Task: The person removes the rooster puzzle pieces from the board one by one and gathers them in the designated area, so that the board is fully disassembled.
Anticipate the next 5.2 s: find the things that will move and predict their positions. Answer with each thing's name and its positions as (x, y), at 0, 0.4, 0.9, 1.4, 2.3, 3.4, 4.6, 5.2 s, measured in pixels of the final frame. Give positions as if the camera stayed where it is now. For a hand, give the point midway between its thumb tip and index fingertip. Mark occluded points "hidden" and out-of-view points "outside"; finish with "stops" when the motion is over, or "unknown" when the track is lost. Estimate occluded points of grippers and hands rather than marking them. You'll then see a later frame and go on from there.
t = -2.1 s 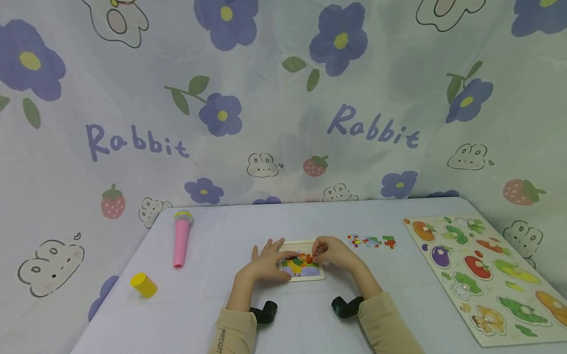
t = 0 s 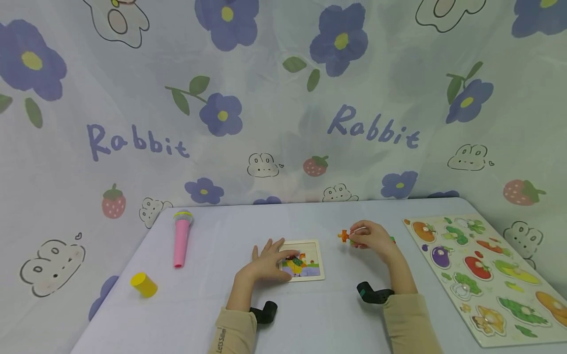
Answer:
orange jigsaw piece: (344, 236) (355, 236) (366, 235) (379, 237) (390, 252) stops
small thin white stick: (357, 230) (369, 231) (380, 230) (394, 232) (401, 245) (393, 234) (348, 226) (331, 230)
right hand: (347, 235) (359, 232) (370, 230) (385, 234) (397, 251) (383, 237) (337, 227) (320, 234)

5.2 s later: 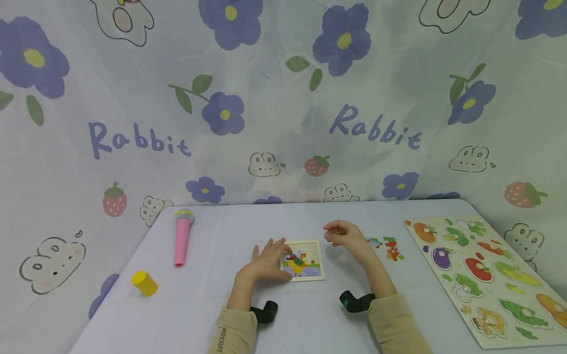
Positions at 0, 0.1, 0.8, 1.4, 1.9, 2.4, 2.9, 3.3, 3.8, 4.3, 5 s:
green and multicolored jigsaw piece: (299, 262) (299, 262) (299, 262) (298, 261) (301, 257) (322, 251) (340, 246) (354, 241) (366, 239) (374, 245) (378, 257)
small thin white stick: (332, 230) (329, 232) (307, 249) (304, 247) (309, 243) (330, 237) (349, 233) (363, 229) (377, 228) (383, 234) (385, 245)
right hand: (321, 234) (317, 236) (298, 255) (294, 261) (298, 253) (319, 246) (339, 240) (353, 234) (367, 232) (374, 238) (377, 252)

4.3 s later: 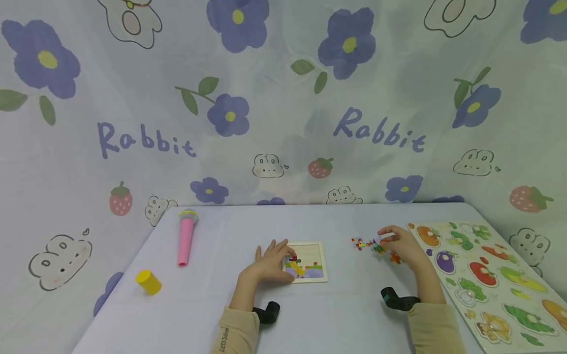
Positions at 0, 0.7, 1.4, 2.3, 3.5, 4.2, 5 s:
green and multicolored jigsaw piece: (377, 247) (381, 259) stops
small thin white stick: (386, 236) (389, 247) (388, 248) (380, 233) (350, 240) (323, 245) (301, 254)
right hand: (377, 241) (380, 254) (380, 254) (369, 235) (337, 241) (309, 248) (291, 264)

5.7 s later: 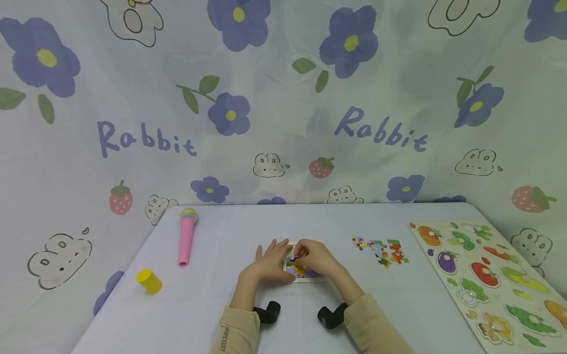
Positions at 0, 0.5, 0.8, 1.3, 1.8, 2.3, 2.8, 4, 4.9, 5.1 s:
dark purple and green jigsaw piece: (292, 259) (300, 252) (308, 248) (319, 244) (329, 241) (341, 239) (353, 240) (365, 256) stops
small thin white stick: (299, 253) (310, 248) (318, 245) (329, 242) (339, 235) (353, 231) (364, 234) (375, 247) (356, 241) (351, 240)
right hand: (290, 262) (300, 252) (309, 248) (320, 245) (329, 242) (343, 237) (354, 238) (364, 255) (347, 245) (341, 245)

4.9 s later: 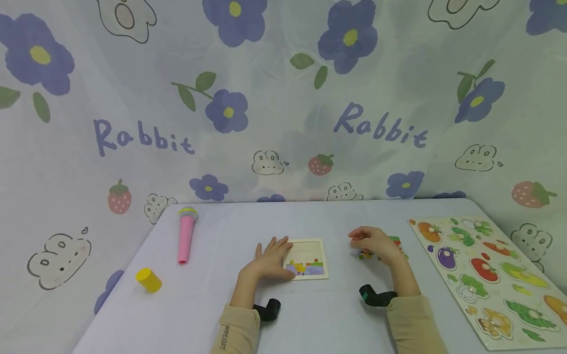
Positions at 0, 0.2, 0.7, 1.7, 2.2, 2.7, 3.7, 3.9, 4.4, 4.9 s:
lavender and green jigsaw piece: (316, 269) (316, 269) (316, 269) (315, 269) (313, 268) (332, 252) (368, 243) (375, 243) (389, 248) (406, 263)
small thin white stick: (356, 238) (351, 237) (336, 246) (321, 257) (322, 254) (341, 238) (377, 232) (385, 233) (401, 239) (415, 253)
left hand: (287, 263) (287, 262) (289, 263) (295, 274) stops
right hand: (347, 242) (340, 243) (325, 253) (314, 270) (314, 264) (330, 247) (367, 234) (374, 236) (388, 245) (405, 259)

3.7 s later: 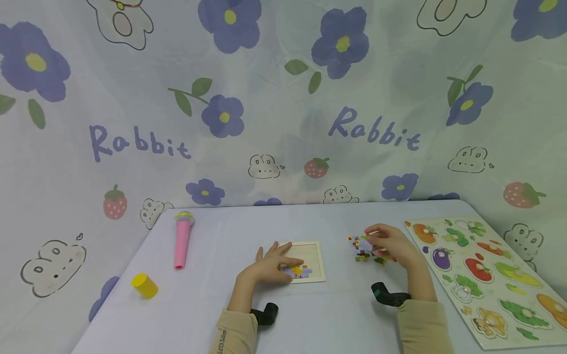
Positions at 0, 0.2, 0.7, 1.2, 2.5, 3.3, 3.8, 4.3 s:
lavender and green jigsaw piece: (363, 245) (371, 245) (384, 250) (402, 264) (405, 271) stops
small thin white stick: (373, 234) (380, 234) (397, 240) (410, 254) (393, 238) (358, 235) (343, 239) (327, 247)
right hand: (363, 236) (370, 237) (384, 246) (401, 260) (384, 242) (348, 235) (332, 241) (315, 252)

